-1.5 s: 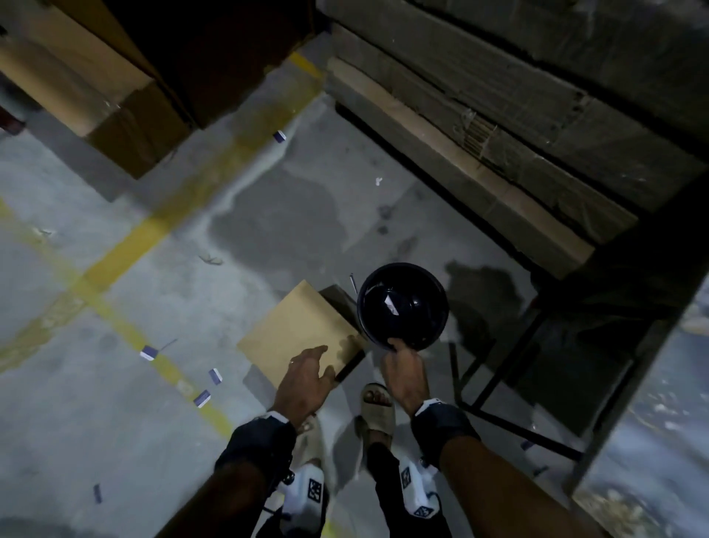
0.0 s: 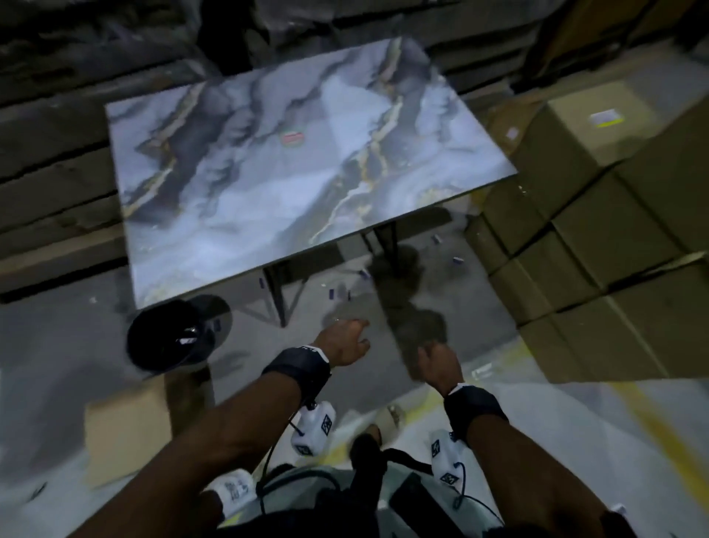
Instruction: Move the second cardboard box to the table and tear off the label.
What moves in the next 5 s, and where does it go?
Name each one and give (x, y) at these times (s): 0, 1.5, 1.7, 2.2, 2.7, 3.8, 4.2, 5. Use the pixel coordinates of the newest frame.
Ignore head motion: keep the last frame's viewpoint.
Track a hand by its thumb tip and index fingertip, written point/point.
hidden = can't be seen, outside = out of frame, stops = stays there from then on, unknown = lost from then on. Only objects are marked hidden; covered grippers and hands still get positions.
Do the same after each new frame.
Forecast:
tan cardboard box: (674, 177) (674, 177) (674, 177) (689, 186) (684, 170) (549, 50) (405, 73) (334, 91)
white barcode label: hidden outside outside outside outside outside (425, 5) (325, 41)
left hand: (365, 339)/(363, 319) outside outside outside outside outside (395, 17)/outside (306, 54)/(271, 42)
right hand: (421, 347)/(428, 359) outside outside outside outside outside (467, 16)/(487, 0) (359, 33)/(366, 19)

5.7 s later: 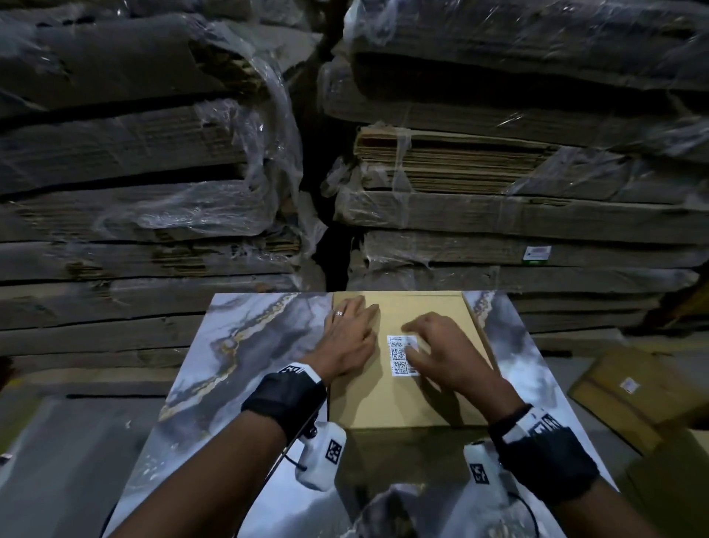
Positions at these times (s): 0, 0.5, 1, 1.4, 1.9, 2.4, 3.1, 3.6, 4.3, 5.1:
right hand: (404, 347)/(402, 328) (396, 341)/(383, 333) (394, 332)/(391, 336) (396, 336)/(390, 333) (396, 335)/(392, 335) (395, 333)/(393, 332) (399, 343)/(385, 337) (397, 339)/(391, 340) (403, 327)/(392, 321) (411, 343)/(420, 350)

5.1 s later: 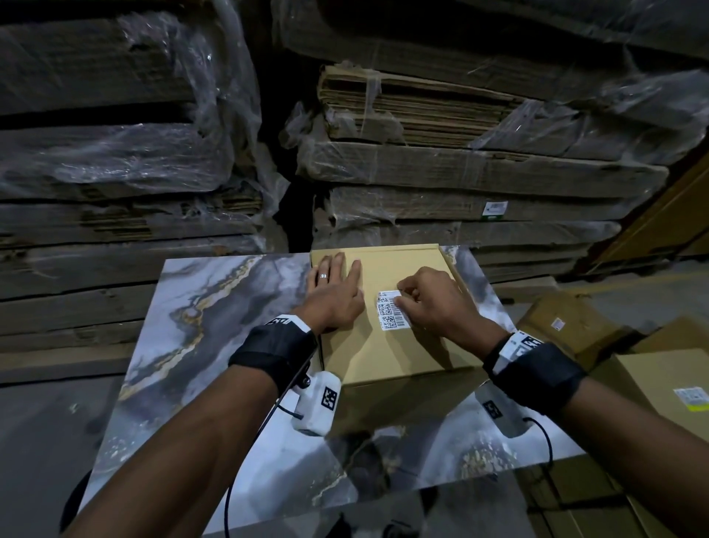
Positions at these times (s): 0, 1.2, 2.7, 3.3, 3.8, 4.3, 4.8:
right hand: (397, 297)/(405, 303) (391, 297)/(401, 294) (402, 294)/(398, 295) (399, 290)/(398, 293) (399, 284)/(403, 291) (400, 283)/(402, 292) (395, 288)/(393, 292)

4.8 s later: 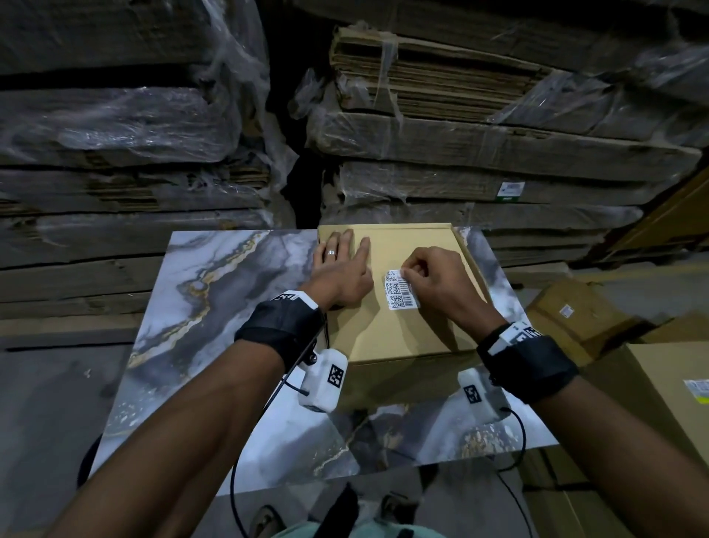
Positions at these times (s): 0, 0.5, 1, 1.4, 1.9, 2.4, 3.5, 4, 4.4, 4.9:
right hand: (404, 268)/(403, 271) (408, 267)/(407, 272) (412, 269)/(411, 275) (418, 265)/(411, 267) (412, 274)/(413, 277) (411, 269)/(417, 278) (417, 284)/(421, 289) (420, 254)/(427, 263) (411, 293)/(419, 302) (407, 296)/(420, 300)

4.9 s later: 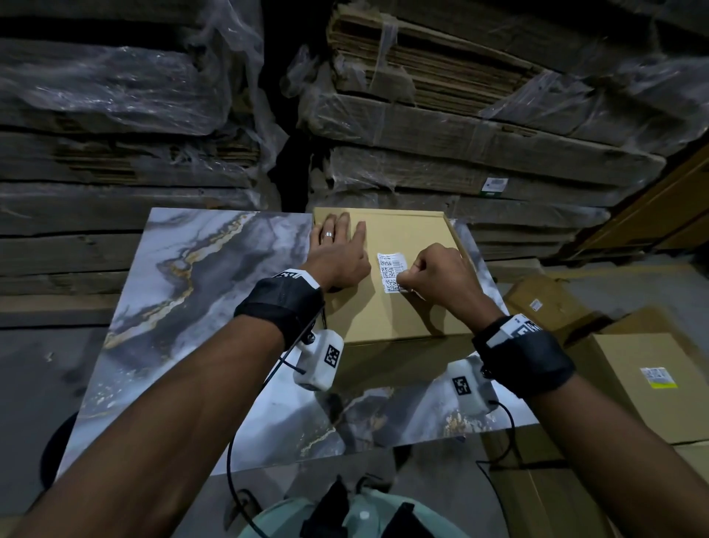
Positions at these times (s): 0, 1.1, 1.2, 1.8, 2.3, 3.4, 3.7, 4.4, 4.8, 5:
right hand: (402, 281)/(414, 285) (405, 275)/(414, 284) (403, 273)/(414, 283) (417, 275)/(416, 283) (405, 283)/(417, 289) (409, 282)/(415, 295) (409, 285)/(415, 284) (417, 294)/(406, 277) (410, 290)/(403, 286) (407, 283)/(403, 283)

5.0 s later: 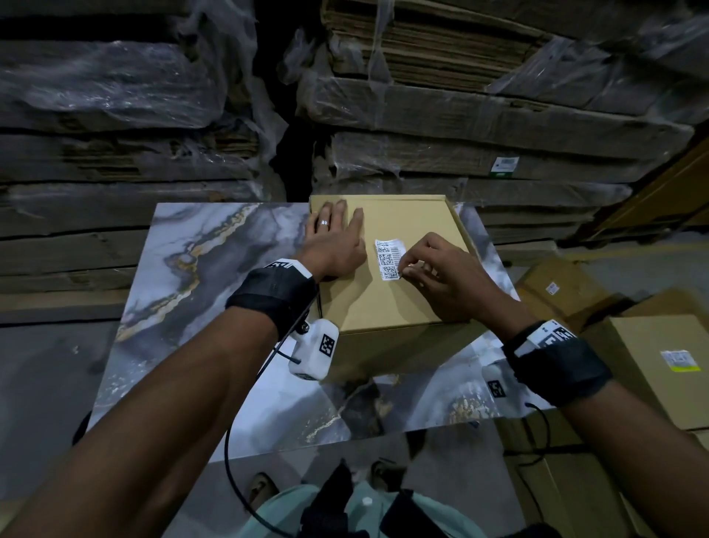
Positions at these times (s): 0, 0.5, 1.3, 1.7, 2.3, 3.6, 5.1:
right hand: (404, 269)/(401, 270) (405, 265)/(401, 267) (394, 277)/(394, 269) (394, 269)/(395, 268) (397, 267)/(397, 268) (403, 257)/(407, 261) (398, 253)/(407, 259)

